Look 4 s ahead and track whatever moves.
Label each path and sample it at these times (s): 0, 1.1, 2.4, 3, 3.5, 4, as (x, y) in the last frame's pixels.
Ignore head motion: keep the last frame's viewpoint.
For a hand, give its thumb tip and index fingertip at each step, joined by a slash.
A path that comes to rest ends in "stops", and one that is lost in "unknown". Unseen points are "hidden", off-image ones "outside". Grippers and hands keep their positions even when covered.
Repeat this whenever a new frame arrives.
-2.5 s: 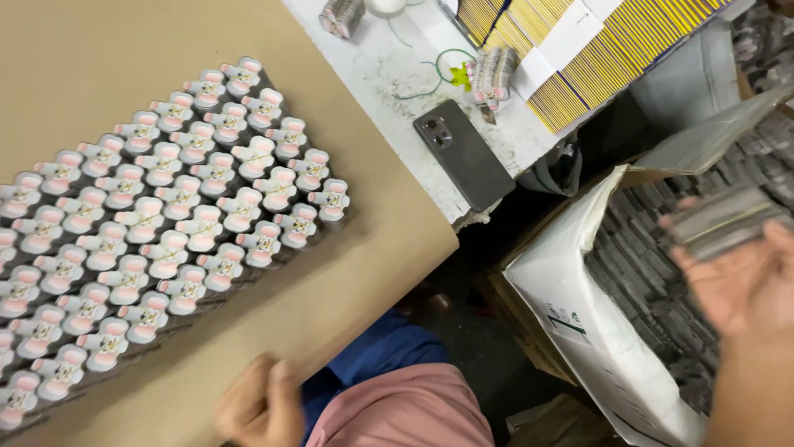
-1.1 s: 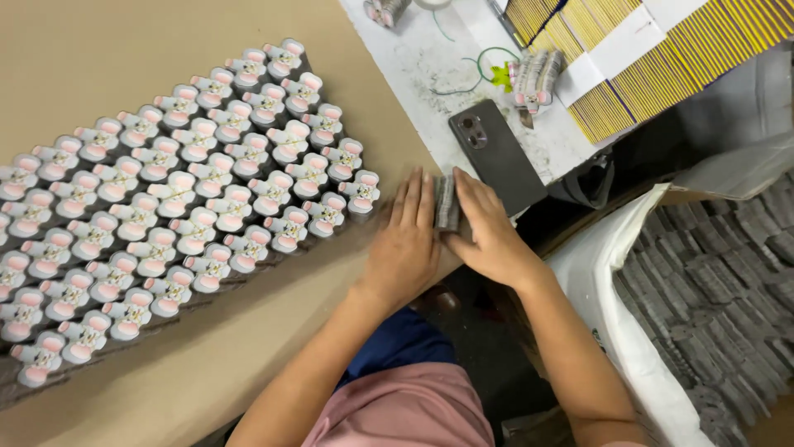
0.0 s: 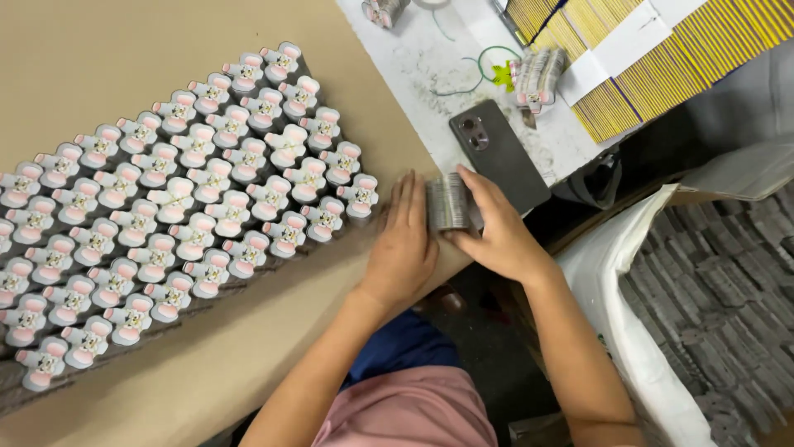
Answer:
bundle of mouse-shaped cutouts: (447, 202) (187, 241) outside hidden hidden hidden
bundle of mouse-shaped cutouts: hidden hidden hidden hidden (754, 267) (452, 323)
left hand: (429, 237)/(415, 173) (207, 334)/(110, 294) (50, 393)/outside unknown
right hand: (453, 234)/(461, 166) (253, 222)/(244, 182) (54, 249)/(30, 200) (772, 294)/outside (734, 278)/(772, 271) (473, 373)/(480, 301)

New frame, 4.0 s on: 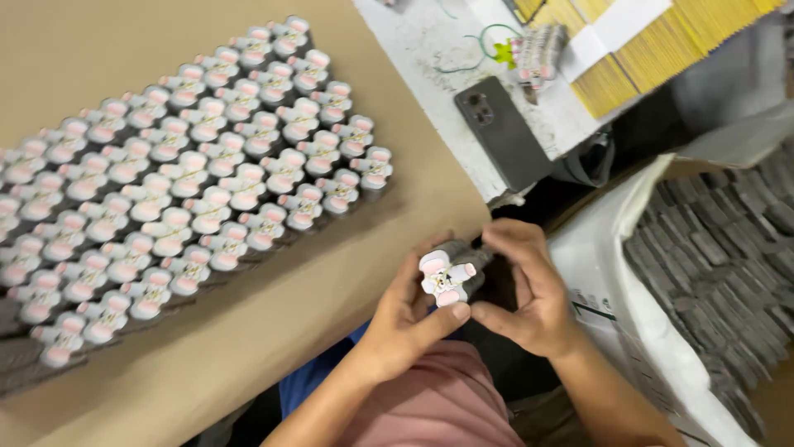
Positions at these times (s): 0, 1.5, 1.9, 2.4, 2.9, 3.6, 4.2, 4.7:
bundle of mouse-shaped cutouts: (452, 273) (465, 167) (468, 170) (461, 156) (459, 167) (436, 193) (92, 141) outside
left hand: (467, 313)/(452, 239) (445, 191)/(445, 137) (452, 187)/(455, 131) (444, 199)/(419, 130) (460, 200)/(439, 142) (448, 235)/(413, 171) (68, 275)/outside (14, 268)/outside
right hand: (473, 320)/(479, 250) (465, 208)/(475, 140) (463, 209)/(482, 130) (463, 193)/(467, 127) (472, 202)/(482, 134) (462, 237)/(474, 145) (118, 121)/(110, 111) outside

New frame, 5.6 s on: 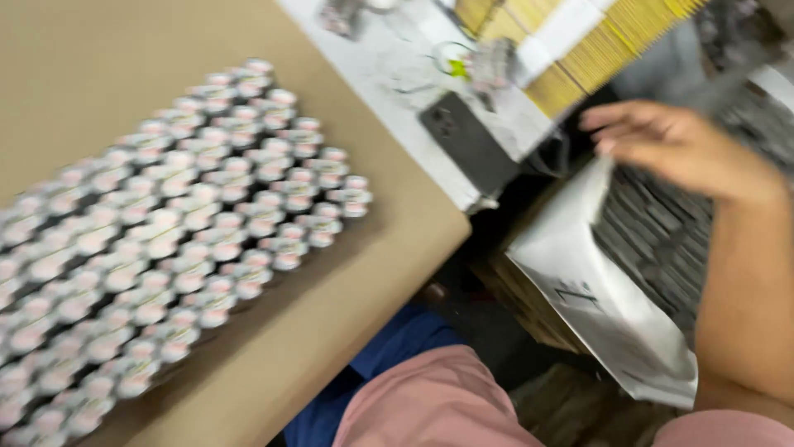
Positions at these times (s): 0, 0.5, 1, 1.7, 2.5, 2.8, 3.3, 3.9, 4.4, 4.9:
bundle of mouse-shaped cutouts: hidden hidden (683, 238) (724, 213) (439, 191) (428, 191) (432, 188) (429, 204) (448, 198) (464, 211)
right hand: (605, 153)/(589, 124) (652, 242)/(705, 238) (661, 245)/(693, 239) (694, 225)/(737, 208) (437, 221)/(439, 154) (432, 225)/(443, 162) (436, 217)/(437, 145) (436, 227)/(437, 167) (452, 226)/(459, 176) (443, 245)/(504, 197)

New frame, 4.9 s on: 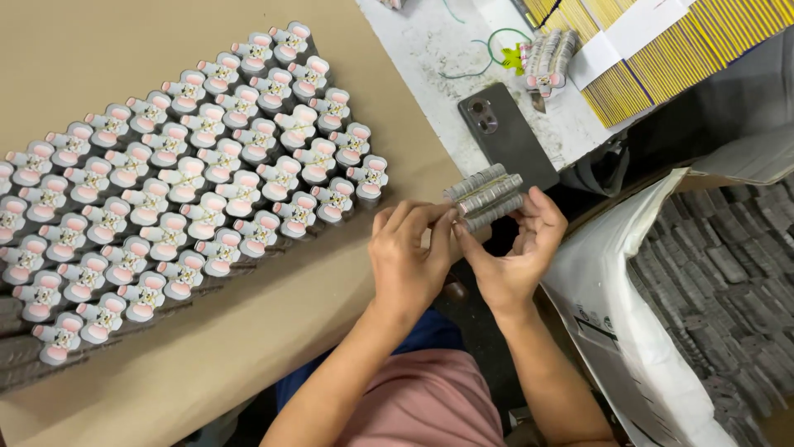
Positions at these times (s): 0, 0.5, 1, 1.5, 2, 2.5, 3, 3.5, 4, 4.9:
bundle of mouse-shaped cutouts: (485, 197) (478, 212) (519, 206) (481, 228) (485, 305) (464, 180) (469, 171) (456, 173) (456, 170) (447, 241)
thin yellow rubber band: (484, 195) (474, 236) (482, 233) (444, 228) (402, 242) (429, 170) (422, 169) (415, 168) (415, 161) (409, 224)
left hand: (449, 217)/(446, 214) (447, 232)/(465, 231) (466, 237)/(455, 239) (426, 205)/(429, 210) (421, 306)/(416, 149) (452, 207)/(444, 147) (446, 210)/(445, 137) (451, 206)/(431, 144) (448, 204)/(432, 149) (379, 292)/(361, 286)
right hand: (458, 230)/(531, 191) (474, 240)/(527, 185) (537, 236)/(560, 187) (494, 249)/(521, 193) (514, 312)/(481, 231) (466, 215)/(469, 145) (467, 206)/(477, 115) (460, 207)/(469, 134) (461, 207)/(476, 135) (457, 263)/(450, 197)

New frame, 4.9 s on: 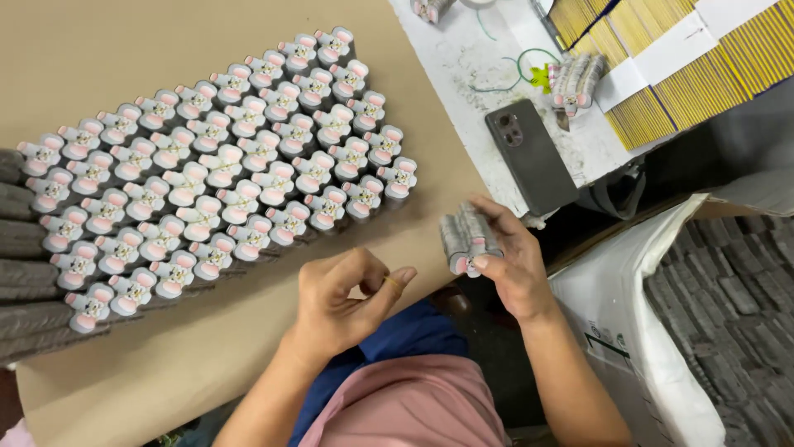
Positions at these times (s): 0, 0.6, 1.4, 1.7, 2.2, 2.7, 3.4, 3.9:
bundle of mouse-shaped cutouts: (469, 240) (512, 259) (424, 261) (416, 275) (469, 186) (474, 184) (432, 254) (124, 302)
thin yellow rubber band: (433, 221) (426, 271) (399, 265) (408, 272) (467, 184) (453, 212) (432, 254) (124, 302)
left hand: (399, 284)/(383, 276) (377, 281)/(351, 296) (433, 304)/(400, 224) (434, 317)/(416, 227) (443, 271)/(408, 191) (458, 216)/(453, 156) (432, 290)/(380, 215) (94, 378)/(74, 373)
right hand: (479, 261)/(474, 198) (538, 270)/(469, 217) (449, 291)/(431, 222) (429, 322)/(449, 214) (465, 220)/(479, 150) (475, 221)/(487, 155) (447, 279)/(449, 216) (147, 327)/(107, 281)

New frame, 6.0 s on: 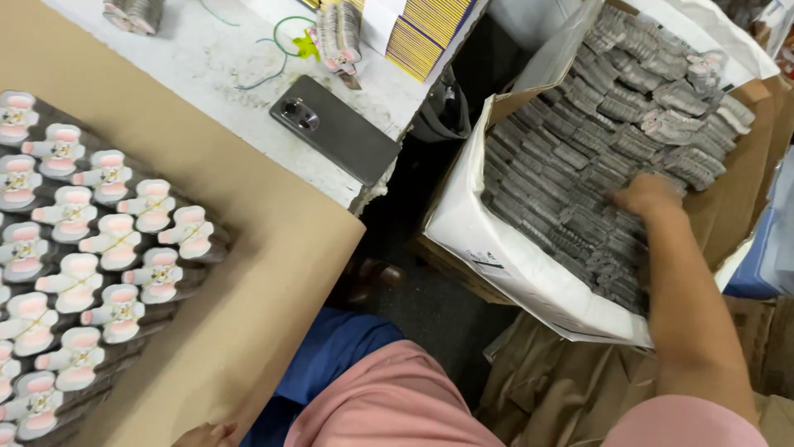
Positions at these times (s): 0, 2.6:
left hand: (233, 439)/(232, 435) outside
right hand: (605, 196)/(628, 191) (246, 205)/(182, 109)

